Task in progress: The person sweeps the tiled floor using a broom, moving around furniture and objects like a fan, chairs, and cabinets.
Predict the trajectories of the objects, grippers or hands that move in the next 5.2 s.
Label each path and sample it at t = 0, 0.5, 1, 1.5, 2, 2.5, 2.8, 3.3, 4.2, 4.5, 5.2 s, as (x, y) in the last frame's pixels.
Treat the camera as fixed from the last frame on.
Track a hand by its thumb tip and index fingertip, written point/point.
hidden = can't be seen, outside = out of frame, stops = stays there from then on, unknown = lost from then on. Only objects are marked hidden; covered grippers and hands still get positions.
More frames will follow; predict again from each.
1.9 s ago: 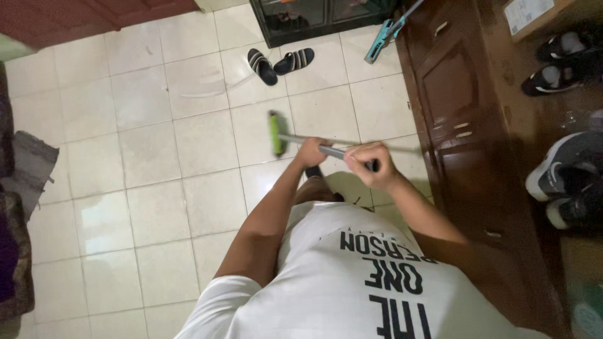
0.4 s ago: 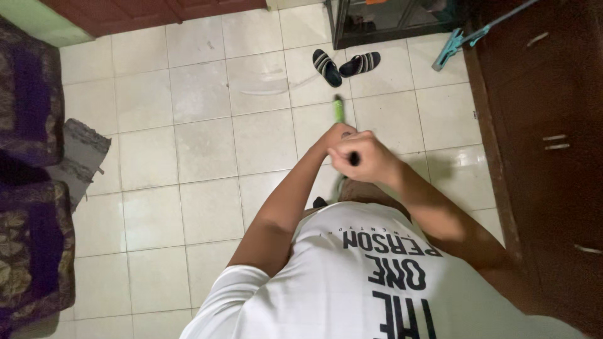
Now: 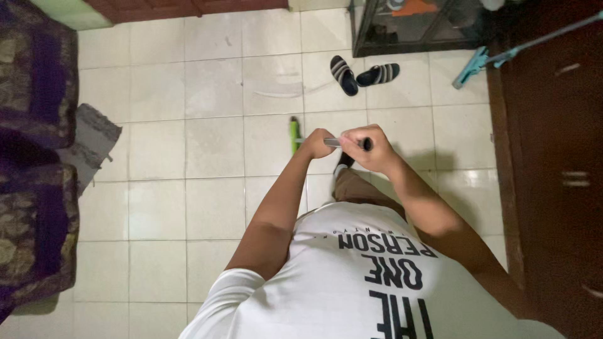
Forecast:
green broom with gray handle: (313, 141) (337, 81) (319, 61) (331, 17) outside outside outside outside outside outside outside
left hand: (333, 146)/(328, 149) (354, 99)/(350, 99) (342, 66)/(338, 67) (348, 38)/(349, 36) (308, 7)/(309, 9) outside outside outside outside outside outside
right hand: (342, 143)/(349, 150) (383, 50)/(392, 70) (364, 24)/(369, 39) outside outside outside outside outside outside outside outside

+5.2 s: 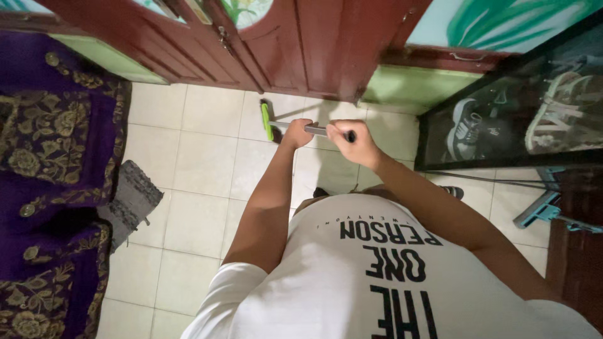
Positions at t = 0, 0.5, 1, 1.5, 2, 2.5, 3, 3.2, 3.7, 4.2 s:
green broom with gray handle: (291, 126) (302, 119) (242, 136) (240, 74) (233, 150) (194, 67) (171, 116) (162, 138) (120, 77) (121, 104)
left hand: (318, 125)/(312, 129) (326, 123)/(322, 123) (268, 124)/(267, 127) (262, 78)/(263, 85) (250, 135)/(247, 135) (226, 76)/(220, 69) (199, 107)/(202, 115) (190, 125)/(195, 130) (160, 74)/(160, 70) (157, 99)/(161, 105)
right hand: (328, 129)/(335, 140) (288, 136)/(306, 138) (260, 98)/(271, 107) (233, 89)/(251, 81) (245, 94)/(256, 95) (175, 71)/(190, 66) (135, 84)/(148, 88) (131, 85)/(152, 84) (91, 84)/(108, 80) (79, 70)/(90, 71)

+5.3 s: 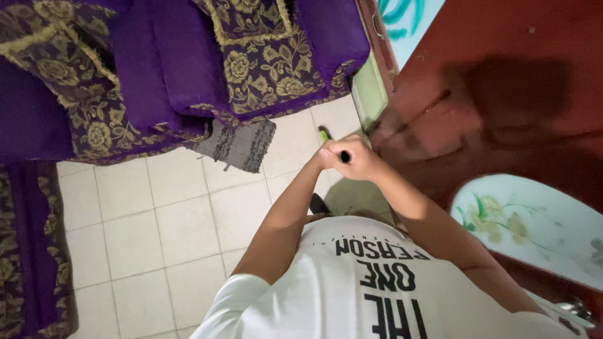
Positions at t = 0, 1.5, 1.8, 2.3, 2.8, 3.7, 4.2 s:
green broom with gray handle: (330, 146) (306, 126) (297, 132) (290, 148) (276, 205) (277, 266) (327, 255)
left hand: (352, 158)/(355, 152) (320, 120)/(320, 120) (309, 124)/(311, 125) (305, 135)/(305, 133) (293, 183)/(292, 178) (299, 237)/(302, 226) (345, 234)/(351, 229)
right hand: (324, 154)/(335, 161) (292, 95)/(307, 104) (285, 103)/(299, 113) (287, 132)/(295, 135) (283, 193)/(289, 197) (295, 276)/(311, 276) (310, 314)/(321, 309)

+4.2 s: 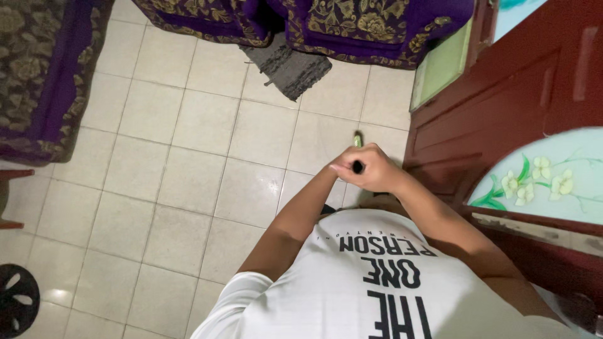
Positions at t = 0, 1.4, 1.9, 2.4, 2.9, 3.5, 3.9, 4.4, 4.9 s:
green broom with gray handle: (358, 151) (252, 117) (259, 71) (211, 81) (180, 82) (208, 45) (186, 19) outside outside
left hand: (371, 157)/(377, 156) (275, 121)/(278, 117) (290, 82)/(290, 81) (243, 92)/(246, 93) (217, 94)/(220, 97) (249, 63)/(252, 63) (223, 39)/(224, 41) outside (186, 16)/(188, 18)
right hand: (337, 166)/(347, 169) (273, 92)/(288, 93) (253, 29)/(269, 38) (199, 49)/(210, 55) (180, 59)/(193, 65) (182, 4)/(194, 21) outside outside outside

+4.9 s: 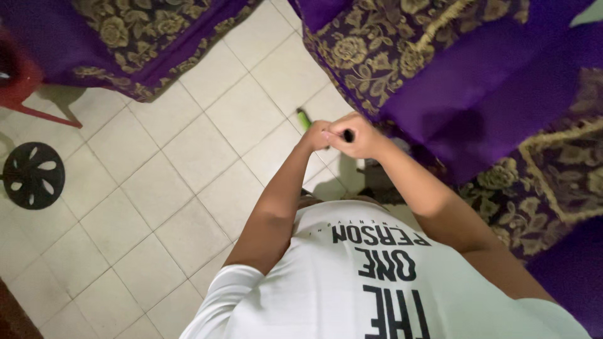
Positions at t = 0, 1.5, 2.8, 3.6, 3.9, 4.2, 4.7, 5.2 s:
green broom with gray handle: (316, 131) (268, 83) (218, 6) outside outside outside (138, 13) (129, 20)
left hand: (337, 136)/(338, 134) (290, 86)/(292, 86) (260, 26)/(259, 23) outside outside outside (179, 29)/(182, 32) (182, 34)/(182, 39)
right hand: (322, 138)/(344, 140) (291, 48)/(304, 53) outside outside outside outside outside outside

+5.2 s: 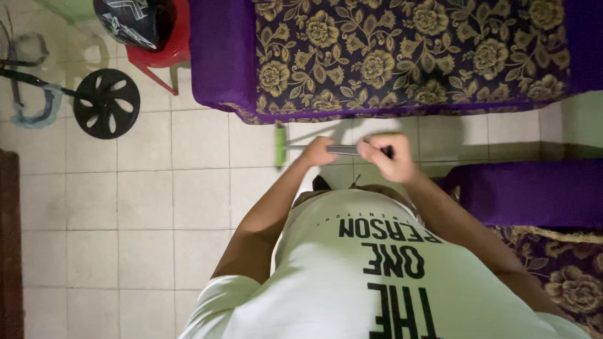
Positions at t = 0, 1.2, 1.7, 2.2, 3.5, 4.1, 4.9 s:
green broom with gray handle: (309, 148) (334, 200) (327, 216) (338, 251) (336, 336) outside outside
left hand: (336, 156)/(332, 155) (351, 193)/(348, 193) (352, 210)/(355, 207) (358, 250)/(359, 247) (357, 315)/(357, 312) (273, 311)/(276, 307) outside
right hand: (363, 148)/(375, 162) (378, 213)/(379, 223) (374, 258)/(375, 268) (335, 292)/(337, 298) outside outside outside

